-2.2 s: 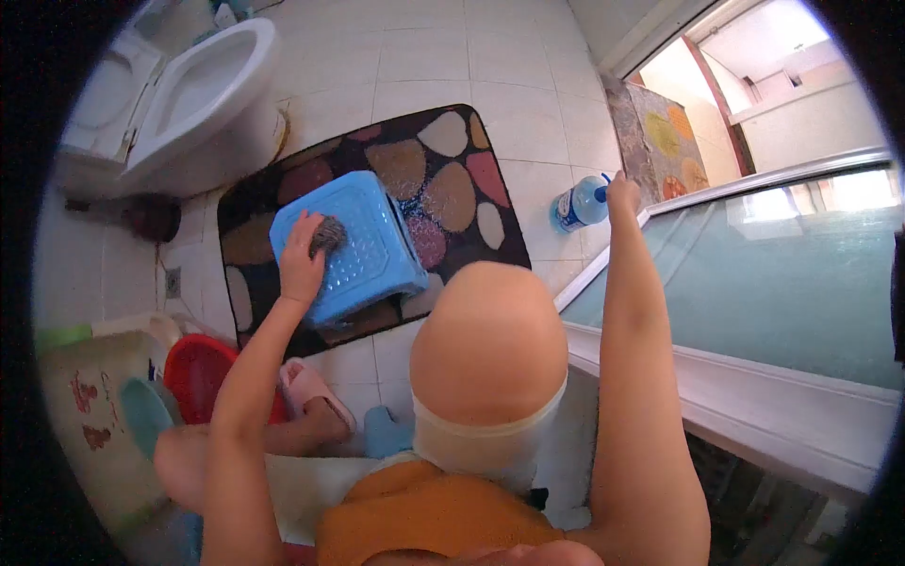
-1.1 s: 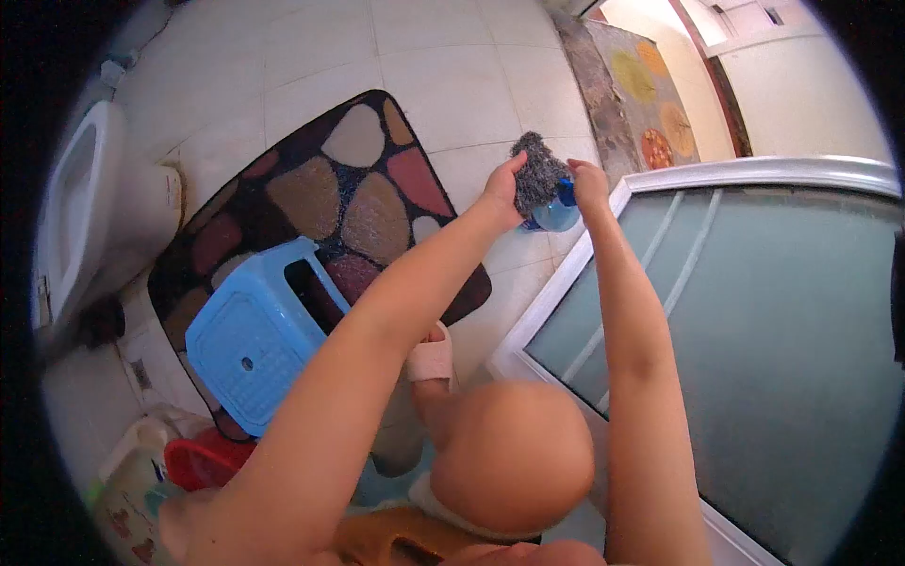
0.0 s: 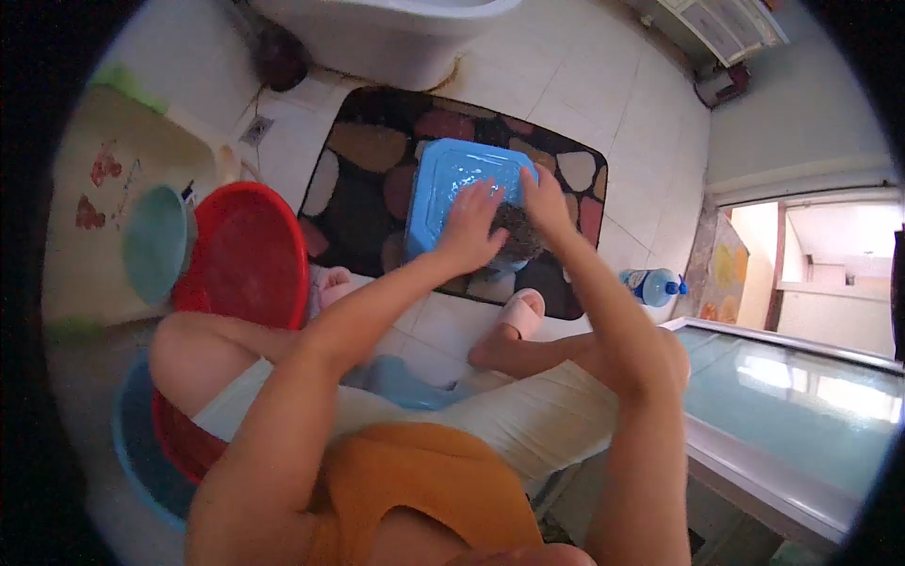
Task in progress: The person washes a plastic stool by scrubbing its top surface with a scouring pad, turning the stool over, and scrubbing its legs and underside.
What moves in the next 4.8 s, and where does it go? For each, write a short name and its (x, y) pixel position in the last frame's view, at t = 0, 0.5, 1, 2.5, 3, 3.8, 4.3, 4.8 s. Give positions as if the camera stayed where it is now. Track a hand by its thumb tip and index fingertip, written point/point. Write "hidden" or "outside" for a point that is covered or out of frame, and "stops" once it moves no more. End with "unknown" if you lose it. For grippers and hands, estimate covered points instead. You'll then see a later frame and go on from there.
blue plastic stool: (467, 201) (481, 206) (448, 223) (437, 210) stops
steel wool scouring pad: (515, 232) (503, 219) (462, 203) (415, 152) (395, 139) (410, 124) (393, 128) (465, 183)
left hand: (498, 219)/(497, 185) (448, 188)/(409, 170) (400, 203)/(372, 194) (367, 161)/(367, 163) (358, 157)/(355, 162) (353, 159)/(354, 161) (351, 159)/(353, 160) (356, 156)/(360, 158)
right hand: (520, 169)/(534, 166) (493, 209)/(504, 181) (449, 198)/(466, 170) (404, 147)/(412, 125) (380, 136)/(381, 111) (394, 122)/(397, 109) (380, 123)/(388, 122) (460, 169)/(471, 141)

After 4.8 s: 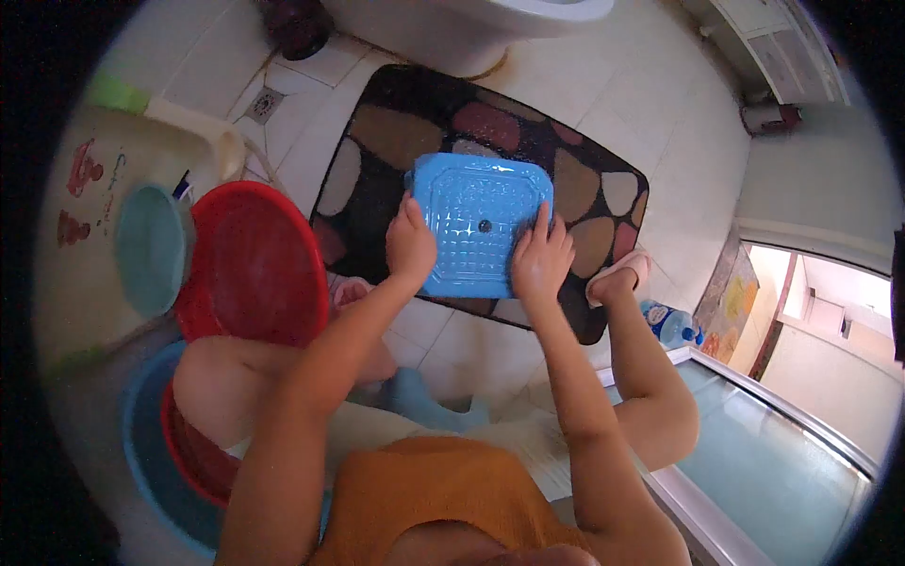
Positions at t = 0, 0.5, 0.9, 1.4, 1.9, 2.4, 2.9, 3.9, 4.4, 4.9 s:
steel wool scouring pad: (534, 242) (536, 232) (529, 273) (524, 290) (442, 264) (433, 181) (435, 191) (476, 239) (530, 257) (532, 254)
left hand: (412, 199)/(412, 189) (413, 199)/(412, 190) (413, 201)/(414, 195) (409, 209)/(420, 208) (397, 235)/(410, 238) (398, 227)/(408, 228) (396, 222)/(404, 227) (404, 222)/(409, 227) stops
right hand: (530, 222)/(547, 193) (529, 213)/(542, 186) (520, 266)/(533, 237) (507, 283)/(521, 252) (412, 269)/(394, 239) (396, 192)/(387, 166) (408, 179)/(407, 152) (451, 226)/(442, 196) (506, 253)/(508, 221) (519, 232)/(535, 204)

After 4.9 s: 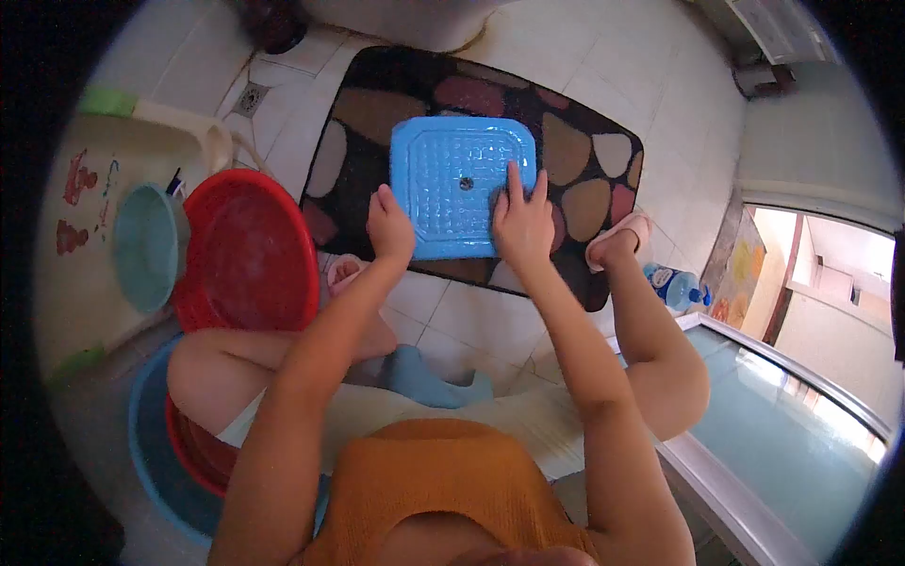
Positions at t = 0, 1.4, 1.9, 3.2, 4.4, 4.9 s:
steel wool scouring pad: (516, 208) (412, 123) (403, 121) (430, 250) (516, 251) (517, 252)
left hand: (382, 184)/(392, 192) (382, 182)/(388, 190) (374, 186)/(386, 194) (405, 154)/(384, 174) stops
right hand: (500, 187)/(515, 157) (377, 130)/(384, 123) (370, 130)/(379, 124) (405, 250)/(407, 213) (537, 237)/(541, 217) (535, 240)/(535, 222)

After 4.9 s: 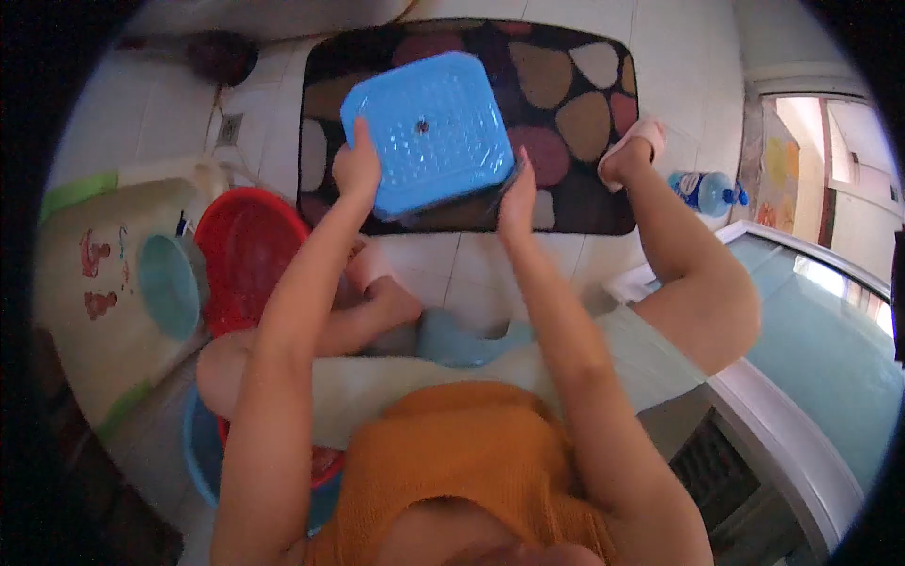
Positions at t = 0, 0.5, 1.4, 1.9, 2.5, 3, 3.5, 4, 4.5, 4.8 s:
blue plastic stool: (426, 134) (424, 131) (409, 130) (396, 139) (405, 138) (423, 137) (418, 128) (424, 128) (429, 132) (430, 133)
steel wool scouring pad: (509, 185) (483, 80) (401, 63) (377, 74) (384, 182) (431, 169) (395, 83) (387, 126) (419, 141) (446, 147)
left hand: (359, 121)/(361, 147) (358, 119)/(361, 144) (338, 130)/(356, 147) (333, 144)/(358, 151) (327, 169)/(365, 164) (356, 163)/(369, 164) (351, 160)/(361, 161) (352, 159)/(367, 162) stops
right hand: (523, 167)/(521, 149) (473, 62)/(482, 62) (381, 66)/(400, 65) (357, 84)/(376, 76) (372, 196)/(355, 168) (401, 180)/(407, 131) (363, 92)/(363, 58) (362, 123)/(357, 92) (396, 148)/(400, 109) (417, 150)/(424, 110)

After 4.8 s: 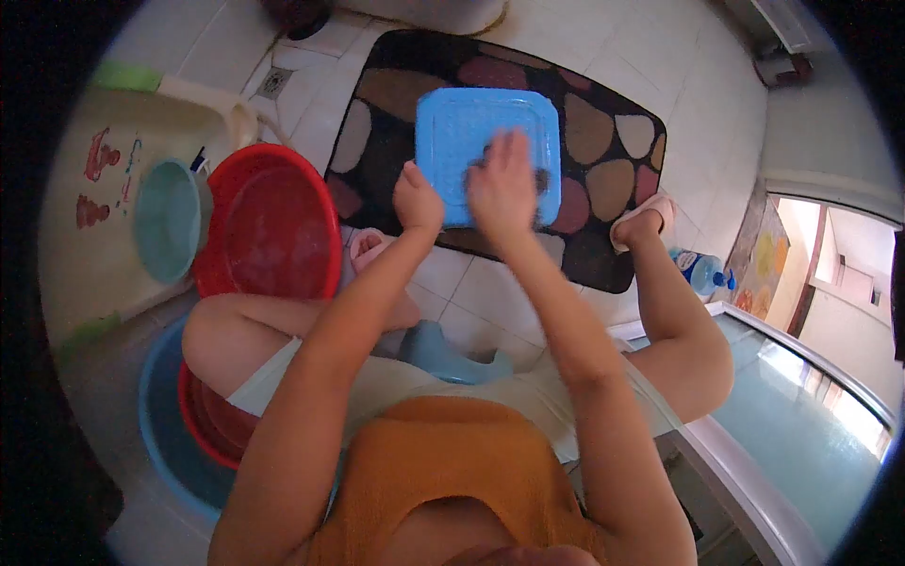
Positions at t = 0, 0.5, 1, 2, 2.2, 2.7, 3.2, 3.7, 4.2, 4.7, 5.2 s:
steel wool scouring pad: (506, 175) (542, 132) (536, 96) (486, 194) (518, 202) (483, 83) (545, 189) (564, 197) (556, 191) (555, 180) (554, 167)
left hand: (409, 163)/(420, 166) (434, 150)/(408, 151) (430, 144)/(409, 140) (400, 177)/(408, 167) (407, 182)/(416, 174) (404, 186)/(412, 186) (412, 190)/(403, 178) (475, 197)/(463, 160) (471, 174)/(458, 122) (462, 186)/(435, 113) (461, 197)/(415, 116)
right hand: (477, 169)/(498, 135) (533, 119)/(560, 104) (517, 86)/(528, 68) (462, 196)/(472, 158) (493, 196)/(501, 159) (453, 77)/(466, 53) (539, 178)/(561, 156) (554, 193)/(570, 181) (545, 185)/(565, 171) (543, 182)/(549, 168) (544, 167)/(553, 155)

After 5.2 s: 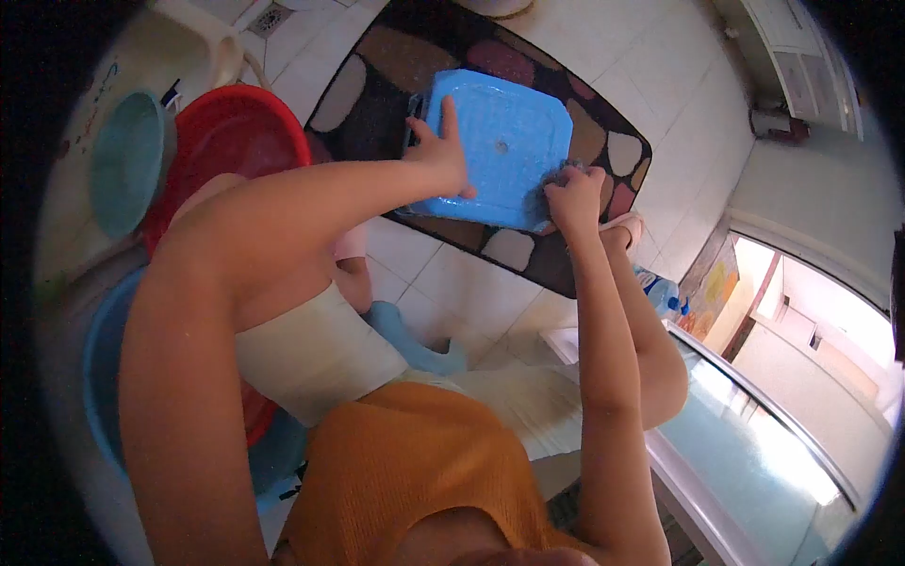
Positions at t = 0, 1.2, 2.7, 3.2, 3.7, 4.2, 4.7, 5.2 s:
steel wool scouring pad: (564, 183) (520, 80) (484, 181) (471, 163) (469, 155) (468, 155) (490, 150) (490, 150)
left hand: (469, 192)/(442, 97) (469, 191)/(439, 92) (414, 216)/(405, 199) (205, 98)/(206, 87) (192, 74)/(187, 76) (187, 51)/(186, 53) (363, 57)/(408, 31) (645, 296)/(664, 292)
right hand: (555, 181)/(564, 170) (519, 90)/(516, 79) (467, 183)/(485, 153) (459, 163)/(483, 123) (454, 159)/(485, 117) (454, 159)/(483, 114) (491, 175)/(538, 130) (537, 193)/(546, 173)

